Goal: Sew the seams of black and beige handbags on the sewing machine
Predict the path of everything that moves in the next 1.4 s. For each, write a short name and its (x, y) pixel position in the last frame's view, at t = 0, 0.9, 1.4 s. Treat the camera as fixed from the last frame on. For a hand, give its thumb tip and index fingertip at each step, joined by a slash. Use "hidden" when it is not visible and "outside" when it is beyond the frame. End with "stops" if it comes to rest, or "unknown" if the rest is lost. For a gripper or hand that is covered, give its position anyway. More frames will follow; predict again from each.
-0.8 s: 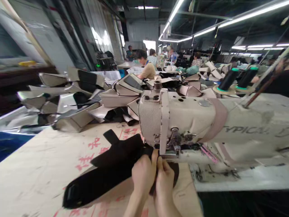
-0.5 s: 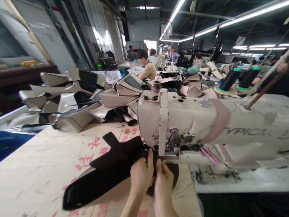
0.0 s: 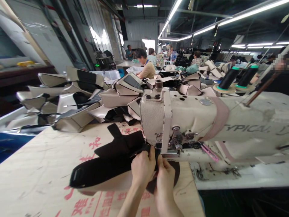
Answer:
black and beige handbag: (113, 166) (112, 164) (115, 160)
right hand: (159, 155)/(154, 161) (160, 152)/(156, 165) (269, 168)/(276, 156)

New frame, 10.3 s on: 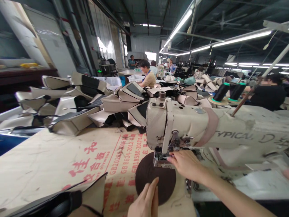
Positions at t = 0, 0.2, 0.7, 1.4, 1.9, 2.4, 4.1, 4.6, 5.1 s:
left hand: (155, 194)/(159, 180) (157, 179)/(158, 164) (158, 174)/(158, 159) (160, 172)/(160, 157) (160, 173)/(161, 161) (159, 160)/(159, 157) unknown
right hand: (170, 158)/(170, 157) (167, 156)/(170, 159) (172, 155)/(173, 158) (167, 157)/(169, 159) (171, 156)/(172, 157) (171, 155)/(172, 158) (169, 213)/(157, 210) outside outside

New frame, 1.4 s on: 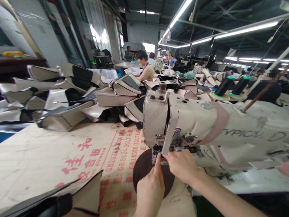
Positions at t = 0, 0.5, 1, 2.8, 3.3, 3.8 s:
left hand: (158, 171)/(159, 155) (158, 171)/(159, 159) (157, 158)/(157, 155) unknown
right hand: (166, 155)/(168, 157) (170, 154)/(171, 155) (170, 153)/(171, 156) (168, 215)/(155, 211) outside outside

